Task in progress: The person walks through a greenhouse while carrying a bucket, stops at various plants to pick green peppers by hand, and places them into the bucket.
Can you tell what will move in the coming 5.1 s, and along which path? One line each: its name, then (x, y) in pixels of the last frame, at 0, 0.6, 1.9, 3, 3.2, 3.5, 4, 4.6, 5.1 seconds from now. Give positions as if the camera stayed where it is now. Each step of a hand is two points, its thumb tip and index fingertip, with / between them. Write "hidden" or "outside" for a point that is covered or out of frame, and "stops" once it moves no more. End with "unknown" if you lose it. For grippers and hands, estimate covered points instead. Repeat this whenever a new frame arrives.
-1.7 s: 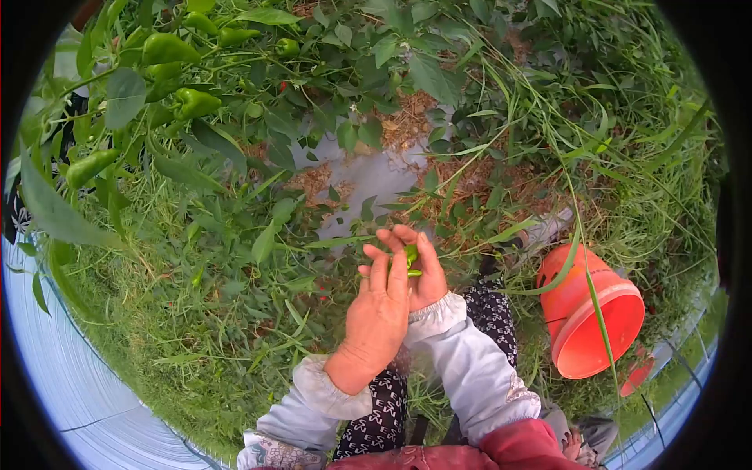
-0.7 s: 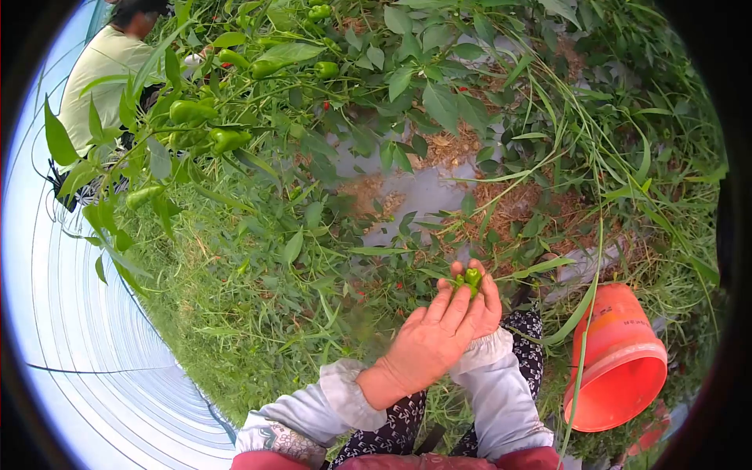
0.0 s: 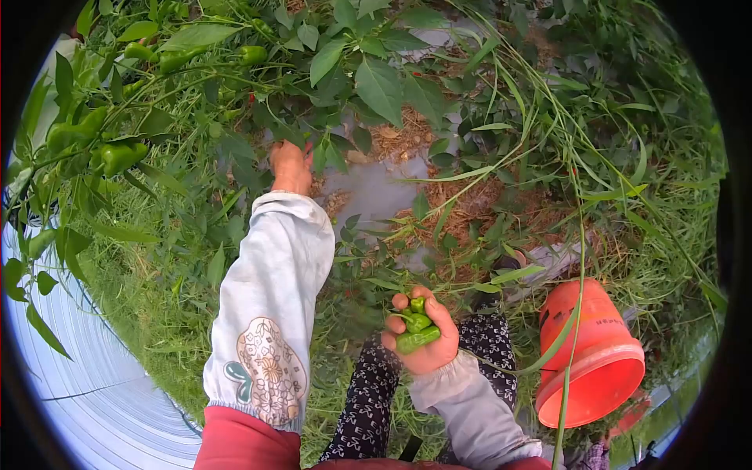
handful of green peppers: (416, 325) (424, 314) (414, 308) (375, 334) (372, 337) (375, 329) (367, 322) stops
green pepper with leafy stem: hidden hidden (349, 215) (366, 316) (361, 321) (369, 315) (360, 312) (359, 308) (356, 307)
left hand: (293, 130)/(292, 132) (328, 142)/(333, 141) (356, 203)/(371, 191) (369, 287)/(382, 290) (368, 285)/(379, 287) (375, 261)/(365, 274) (320, 198)/(317, 203) (267, 111)/(267, 106) (270, 143)/(272, 143)
right hand: (434, 303)/(421, 295) (439, 290)/(426, 282) (430, 284)/(413, 275) (376, 316)/(358, 297) (367, 320)/(351, 304) (373, 310)/(357, 298) (365, 315)/(351, 297) (365, 308)/(350, 294) (363, 306)/(349, 293)

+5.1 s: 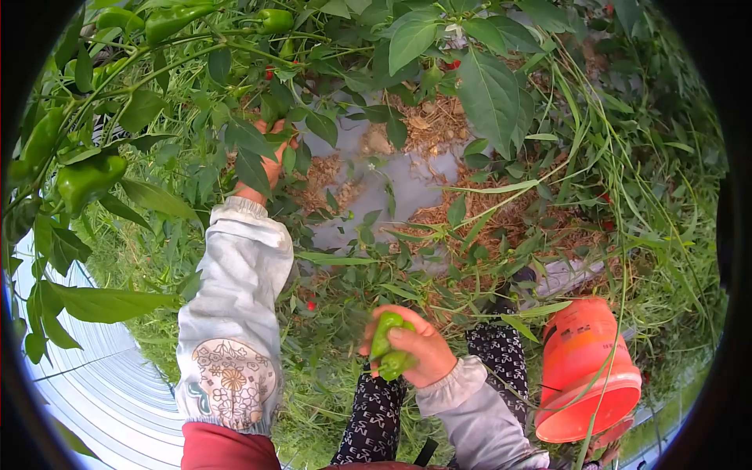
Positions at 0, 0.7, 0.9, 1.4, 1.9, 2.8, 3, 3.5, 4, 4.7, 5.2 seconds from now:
orange plastic bucket: (587, 371) (587, 371) (587, 371) (587, 371) (587, 371) (587, 371) (587, 371) (587, 371) (587, 371) (580, 368) (602, 376)
handful of green peppers: (391, 345) (396, 338) (397, 335) (394, 337) (396, 346) (443, 416) outside outside (580, 439) hidden hidden
small bunch of green peppers: hidden hidden hidden hidden (186, 172) (59, 268) (30, 236) hidden (581, 467) hidden hidden
left hand: (288, 124)/(290, 123) (248, 106)/(250, 98) (237, 103)/(241, 97) (213, 149)/(220, 137) (177, 149)/(195, 144) unknown
right hand: (394, 334)/(376, 314) (400, 323)/(383, 303) (400, 320)/(386, 297) (402, 321)/(386, 299) (405, 329)/(387, 306) (454, 405)/(441, 380) (499, 469)/(491, 444) outside/(571, 462) (592, 445)/(590, 430) (560, 421)/(561, 415) (569, 439)/(569, 428)

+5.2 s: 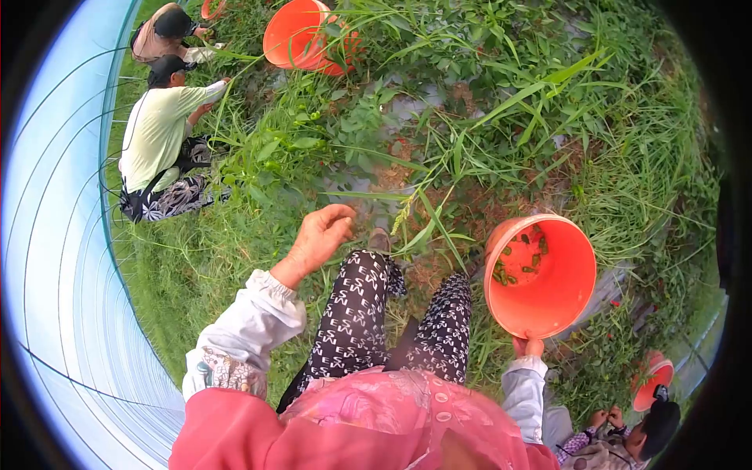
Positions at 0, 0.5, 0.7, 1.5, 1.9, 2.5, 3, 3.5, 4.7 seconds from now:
orange plastic bucket: (539, 276) (515, 243) (521, 242) stops
handful of small green peppers: hidden hidden hidden hidden (290, 133) (279, 163) (272, 186) hidden hidden
left hand: (348, 221)/(354, 216) (252, 160)/(246, 168) (277, 176)/(280, 182) (297, 183)/(301, 183) (297, 193)/(303, 190) (300, 187)/(303, 183) (267, 189)/(277, 192) (248, 192)/(252, 191) (276, 179)/(276, 175)
right hand: (529, 329)/(530, 324) (494, 298)/(490, 302) (422, 259)/(420, 260) (280, 215)/(289, 208) (284, 138)/(284, 141) (284, 185)/(293, 175) (269, 192)/(267, 185) (273, 196)/(272, 189) (274, 204)/(273, 196)

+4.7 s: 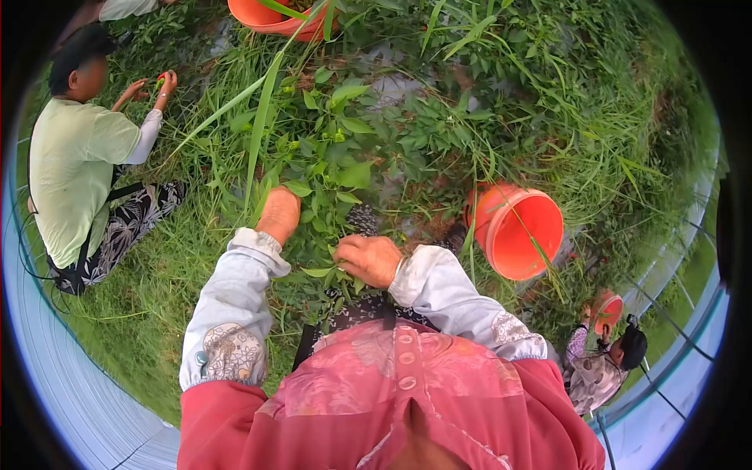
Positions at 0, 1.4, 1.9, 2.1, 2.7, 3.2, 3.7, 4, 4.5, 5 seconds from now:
handful of small green peppers: hidden (363, 179) (342, 210) (348, 220) hidden hidden (478, 203) (512, 217) hidden hidden
left hand: (290, 207)/(287, 202) (327, 235)/(319, 226) (333, 243)/(328, 237) (336, 241)/(334, 234) (340, 235)/(338, 226) (341, 238)/(331, 230) (344, 245)/(340, 236) stops
right hand: (346, 267)/(342, 257) (355, 181)/(354, 176) (346, 215)/(350, 207) (343, 228)/(343, 225) (345, 166)/(336, 152) (350, 175)/(356, 170) (469, 209)/(471, 203) (505, 221)/(510, 214) (357, 147)/(354, 129) (346, 163)/(355, 165)

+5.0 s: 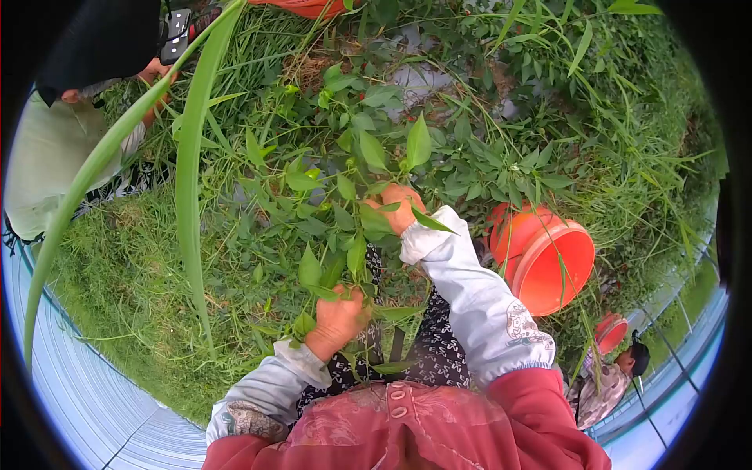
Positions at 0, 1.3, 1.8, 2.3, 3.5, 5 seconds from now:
left hand: (365, 309)/(358, 297) (313, 205)/(328, 183) (334, 214)/(335, 195) (277, 211)/(277, 187) (299, 123)/(292, 122) (321, 66)/(317, 64)
right hand: (366, 201)/(376, 199) (363, 265)/(351, 255) (359, 269)/(352, 261) (364, 271)/(356, 262) (369, 275)/(359, 263) (381, 286)/(373, 274)

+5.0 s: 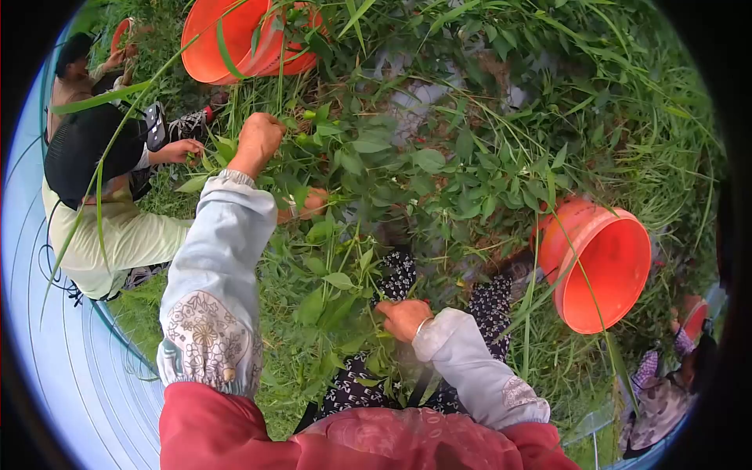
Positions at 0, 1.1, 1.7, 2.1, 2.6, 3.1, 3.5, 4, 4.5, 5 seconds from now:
handful of small green peppers: hidden hidden hidden hidden (256, 197) (263, 185) (270, 174) (279, 160) (280, 179) (283, 201)
left hand: (280, 129)/(280, 127) (285, 204)/(286, 194) (307, 232)/(303, 217) (291, 224)/(290, 206) (276, 198)/(271, 199) (218, 130)/(220, 127) (321, 150)/(326, 139) (285, 172)/(284, 166) (348, 222)/(334, 213) (303, 211)/(306, 206)

